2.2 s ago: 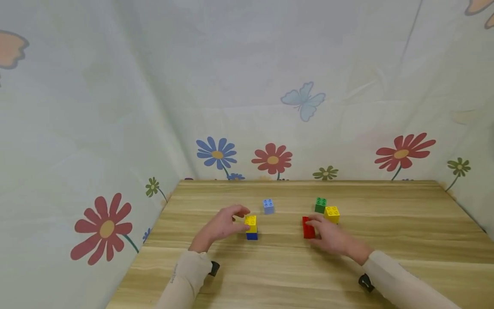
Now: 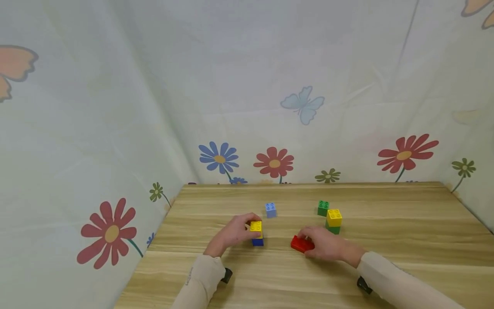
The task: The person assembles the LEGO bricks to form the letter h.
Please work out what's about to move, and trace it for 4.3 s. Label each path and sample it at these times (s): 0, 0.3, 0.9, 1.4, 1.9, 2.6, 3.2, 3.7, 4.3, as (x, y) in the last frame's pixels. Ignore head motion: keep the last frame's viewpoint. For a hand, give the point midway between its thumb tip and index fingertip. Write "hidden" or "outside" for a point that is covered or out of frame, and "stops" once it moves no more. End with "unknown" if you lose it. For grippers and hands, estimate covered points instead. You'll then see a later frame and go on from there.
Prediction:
long red brick: (302, 245) (305, 241) (307, 235) (305, 229) (304, 225) (296, 225) (290, 223) (285, 227) (284, 230)
yellow-on-blue brick stack: (257, 233) (258, 233) (261, 234) (265, 235) (267, 236) (271, 237) stops
left hand: (256, 225) (258, 225) (260, 228) (264, 229) (267, 230) (270, 229) stops
right hand: (295, 244) (297, 238) (298, 232) (294, 228) (292, 223) (284, 223) (278, 221) (274, 226) (272, 230)

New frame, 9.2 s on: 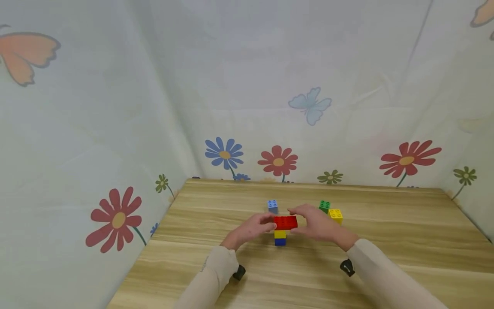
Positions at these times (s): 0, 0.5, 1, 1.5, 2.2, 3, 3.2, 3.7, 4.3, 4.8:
yellow-on-green brick stack: (336, 217) (336, 217) (336, 217) (334, 221) (332, 224) (327, 229) (327, 230) (323, 230) stops
left hand: (273, 220) (276, 219) (283, 221) (287, 223) stops
right hand: (283, 219) (308, 213) (325, 211) (327, 215) (323, 220) (317, 225) (317, 226) (314, 225) stops

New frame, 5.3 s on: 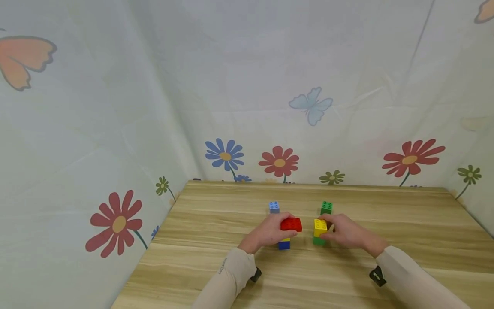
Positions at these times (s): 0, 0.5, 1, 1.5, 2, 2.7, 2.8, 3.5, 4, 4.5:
yellow-on-green brick stack: (320, 232) (316, 233) (312, 233) stops
right hand: (311, 227) (307, 228) (303, 229) (300, 230) stops

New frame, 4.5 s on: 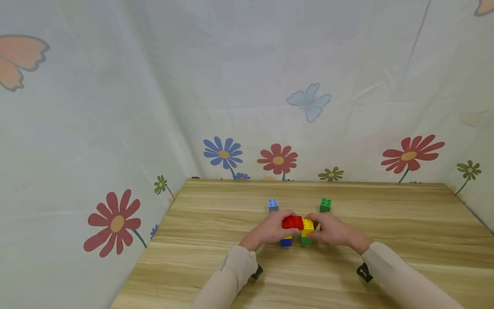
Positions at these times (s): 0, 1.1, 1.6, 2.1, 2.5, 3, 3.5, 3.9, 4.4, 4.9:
right hand: (298, 228) (298, 228) (297, 229) (296, 230) (297, 230) (297, 231) (301, 231) (315, 214) (317, 202) (315, 202)

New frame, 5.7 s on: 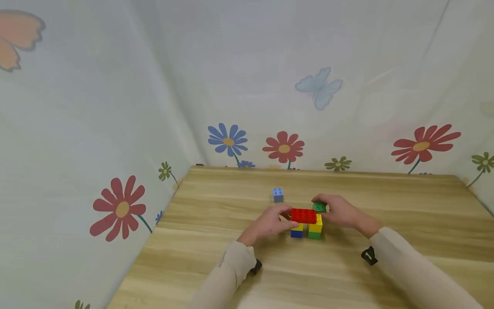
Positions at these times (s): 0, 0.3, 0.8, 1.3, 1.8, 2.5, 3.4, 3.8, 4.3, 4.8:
small green brick: (320, 208) (319, 215) (321, 208) (320, 202) (312, 207) (306, 208) stops
right hand: (309, 206) (308, 215) (309, 207) (308, 200) (300, 204) (294, 207) stops

